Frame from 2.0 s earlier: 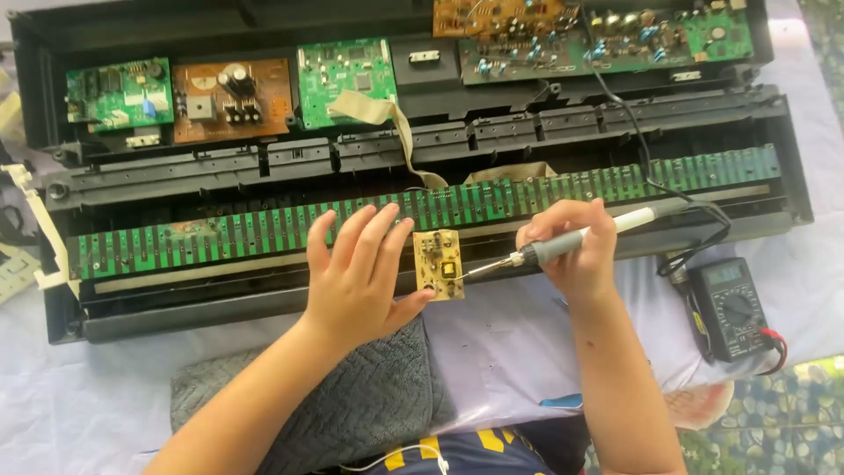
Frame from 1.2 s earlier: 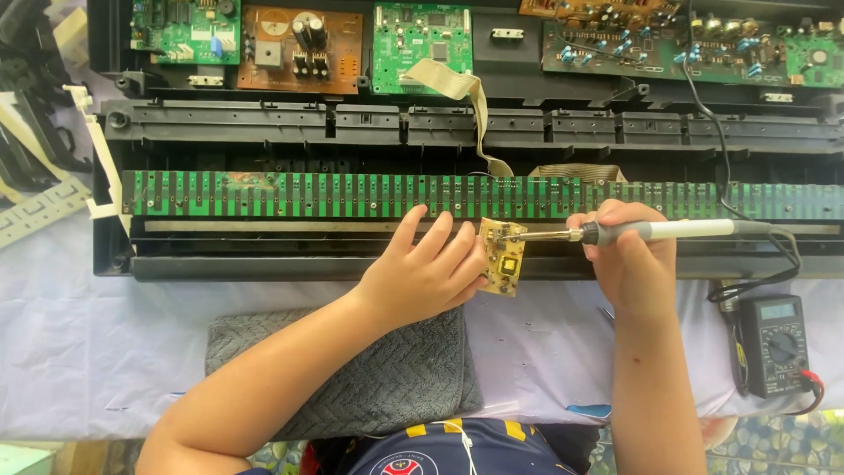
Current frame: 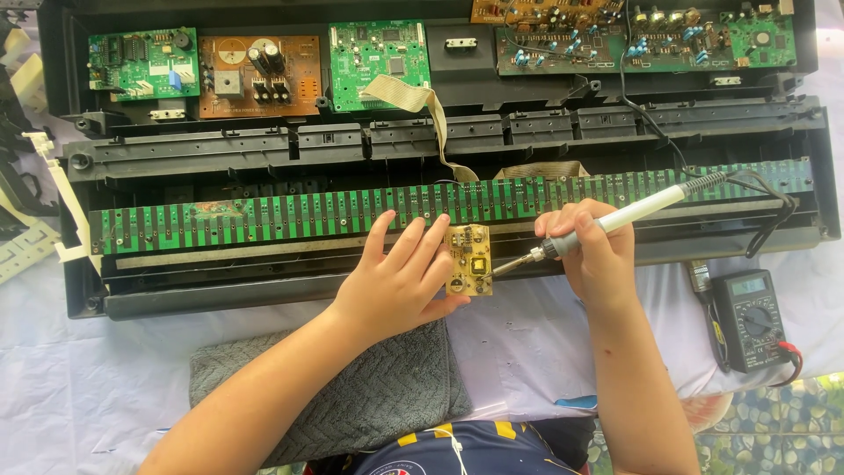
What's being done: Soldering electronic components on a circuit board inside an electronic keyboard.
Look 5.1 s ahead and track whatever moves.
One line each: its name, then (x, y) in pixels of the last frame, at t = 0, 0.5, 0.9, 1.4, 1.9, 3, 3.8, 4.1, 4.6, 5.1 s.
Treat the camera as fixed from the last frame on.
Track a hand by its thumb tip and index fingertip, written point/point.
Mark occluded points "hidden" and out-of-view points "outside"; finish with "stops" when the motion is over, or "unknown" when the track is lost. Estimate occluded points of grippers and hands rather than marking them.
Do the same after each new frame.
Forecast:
white and grey soldering iron: (607, 223) (608, 228) (606, 229) (611, 228) (606, 228) (609, 244) (610, 260) (604, 283) (578, 336) (575, 341)
small yellow circuit board: (468, 260) (466, 260) (466, 261) (467, 260) (466, 260) (467, 261) (459, 260) (455, 257) (450, 252) (452, 250)
left hand: (466, 295)/(442, 254) (461, 295)/(457, 235) (464, 297)/(463, 240) (465, 297)/(461, 242) (465, 296)/(461, 241) (464, 299)/(459, 230) (452, 292)/(446, 236) (455, 287)/(438, 236) (457, 284)/(429, 232) (458, 281)/(432, 232)
right hand: (581, 212)/(560, 238) (575, 218)/(560, 244) (573, 214)/(561, 242) (577, 216)/(566, 246) (571, 218)/(561, 246) (572, 226)/(554, 253) (571, 241)/(553, 265) (563, 262)/(546, 278) (527, 312)/(520, 301) (533, 314)/(520, 308)

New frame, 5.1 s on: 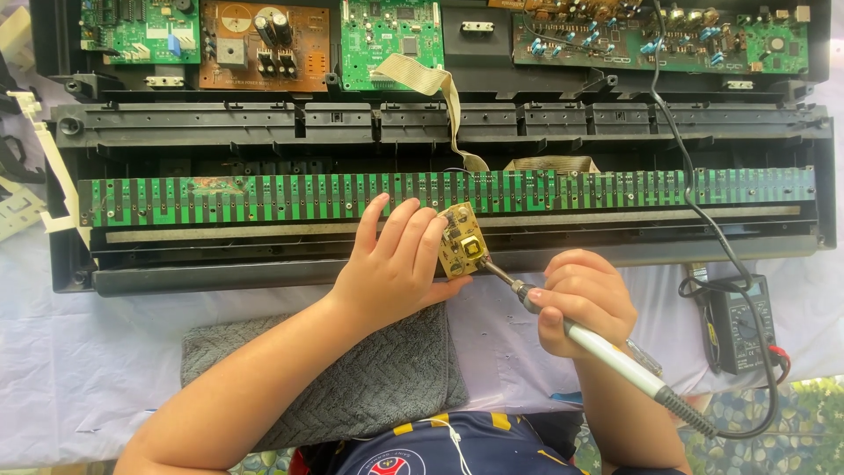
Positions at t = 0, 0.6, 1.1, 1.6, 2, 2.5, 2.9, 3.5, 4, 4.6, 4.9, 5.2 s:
white and grey soldering iron: (584, 338) (617, 304) (612, 297) (620, 300) (625, 296) (627, 293) (632, 293) (632, 296) (626, 292) (632, 289) (639, 287) (642, 294)
left hand: (465, 272)/(443, 220) (463, 275)/(445, 220) (468, 275)/(443, 218) (469, 275)/(436, 216) (468, 280)/(445, 218) (466, 277)/(454, 220) (464, 276)/(456, 221) (465, 280)/(453, 218) (466, 279)/(455, 220) (469, 284)/(454, 218) (468, 277)/(471, 225) (458, 270)/(480, 252)
right hand: (544, 309)/(529, 302) (580, 280)/(553, 284) (575, 271)/(550, 277) (583, 267)/(559, 275) (592, 264)/(565, 273) (590, 260)/(567, 275) (599, 264)/(571, 276) (599, 272)/(569, 276) (588, 264)/(564, 274) (600, 260)/(575, 269) (611, 256)/(581, 266) (613, 262)/(584, 270)

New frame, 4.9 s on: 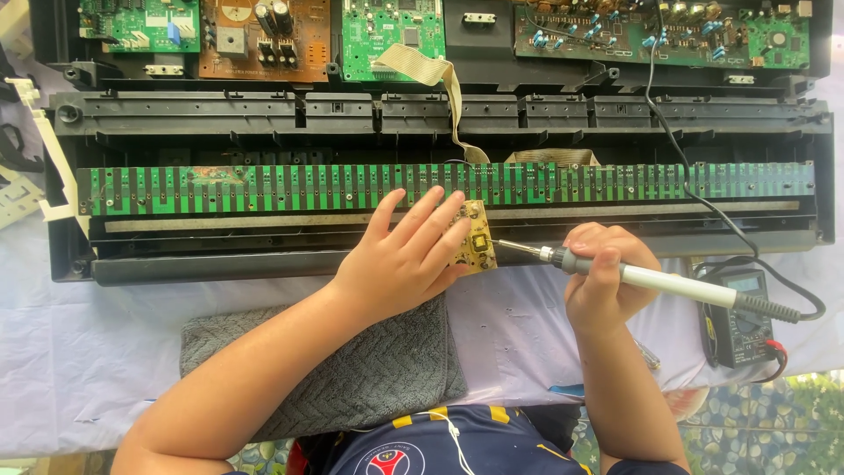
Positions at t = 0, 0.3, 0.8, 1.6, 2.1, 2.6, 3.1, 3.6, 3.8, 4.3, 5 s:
white and grey soldering iron: (640, 277) (642, 283) (619, 312) (563, 273) (587, 276) (633, 298) (605, 335) (544, 375) (533, 379) (652, 280) (649, 275)
left hand: (468, 267)/(472, 215) (458, 261)/(481, 242) (458, 261)/(479, 244) (463, 261)/(488, 240) (460, 262)/(481, 243) (459, 260)/(479, 243) (460, 261)/(479, 242) (461, 259)/(471, 245) (460, 258)/(471, 248) (457, 255)/(476, 246) (456, 251)/(484, 246)
right hand: (612, 246)/(581, 257) (614, 252)/(585, 260) (578, 296)/(566, 267) (523, 239)/(520, 235) (546, 240)/(560, 230) (597, 262)/(585, 266) (566, 289)/(561, 290) (517, 321)/(518, 317) (509, 328)/(513, 323) (617, 241)/(606, 259) (612, 242)/(603, 252)

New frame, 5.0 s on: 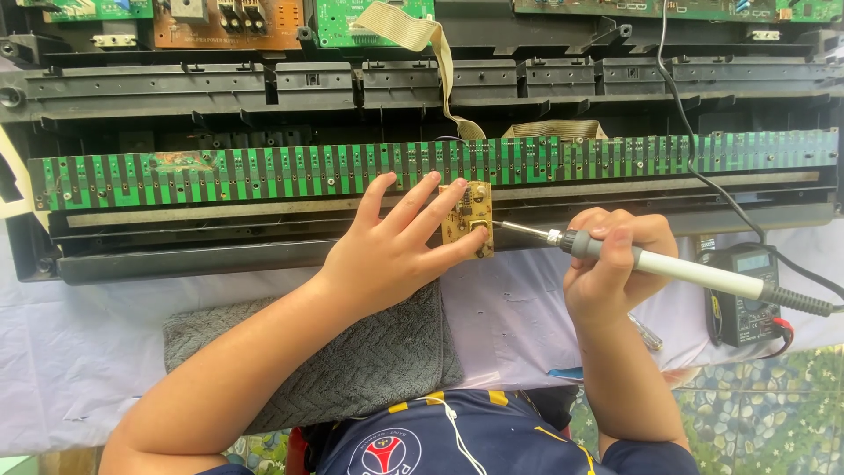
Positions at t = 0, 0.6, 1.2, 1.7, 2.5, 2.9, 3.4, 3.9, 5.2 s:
white and grey soldering iron: (659, 264) (655, 262) (632, 257) (656, 248) (628, 240) (627, 242) (626, 243) (627, 241) (637, 231)
left hand: (448, 239)/(478, 234) (452, 238)/(466, 239) (456, 238)/(466, 238) (450, 238)/(466, 238) (448, 239)/(466, 241) (443, 238)/(473, 238) (445, 241)/(475, 234) (448, 247)/(475, 233) (448, 241)/(460, 215)
right hand: (620, 228)/(608, 238) (619, 225)/(606, 237) (588, 223)/(582, 234) (613, 212)/(600, 227) (581, 207)/(573, 220) (581, 207)/(572, 222) (580, 209)/(572, 224) (583, 205)/(566, 219) (599, 199)/(577, 219)

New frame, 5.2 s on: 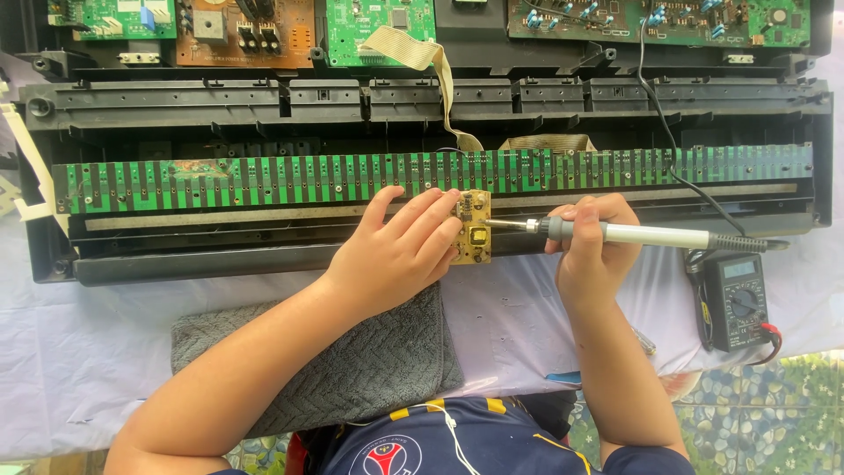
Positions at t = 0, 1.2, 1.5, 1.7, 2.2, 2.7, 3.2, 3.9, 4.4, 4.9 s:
white and grey soldering iron: (626, 234) (602, 244) (598, 247) (606, 240) (597, 252) (599, 248) stops
left hand: (450, 244)/(461, 219) (455, 256)/(458, 207) (78, 472)/(33, 461) outside (187, 444)/(183, 428) (236, 422)/(230, 409) (247, 404)/(243, 394) (276, 439)/(277, 420) (235, 466)/(222, 449) (200, 416)/(189, 393)
right hand: (590, 204)/(571, 224) (561, 217)/(548, 223) (560, 217)/(554, 221) (565, 210)/(555, 219) (558, 221)/(550, 224) (562, 219)/(550, 220) stops

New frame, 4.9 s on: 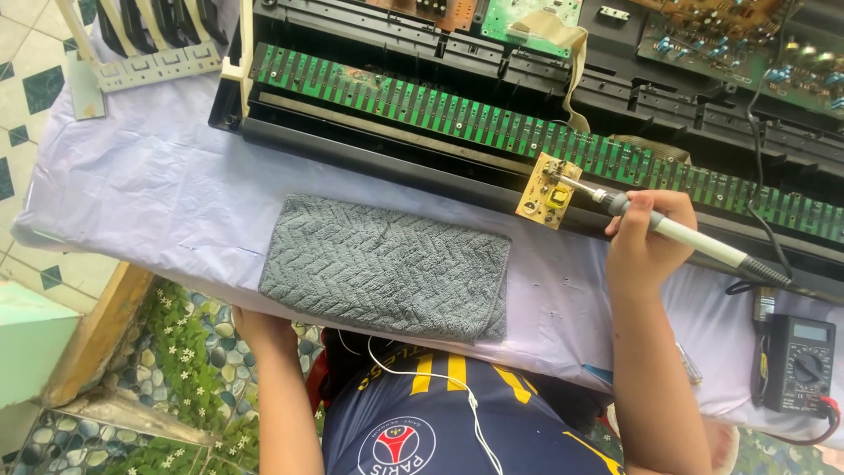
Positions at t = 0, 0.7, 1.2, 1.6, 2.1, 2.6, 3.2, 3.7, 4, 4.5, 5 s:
left hand: (272, 279)/(266, 262) (282, 272)/(268, 256) (277, 279)/(265, 267) (278, 281)/(273, 269) (273, 287)/(280, 277) (277, 300)/(295, 289) (287, 323)/(296, 313) (279, 319)/(289, 302) (296, 318)/(297, 309) (302, 323)/(269, 321) (318, 313)/(286, 293)

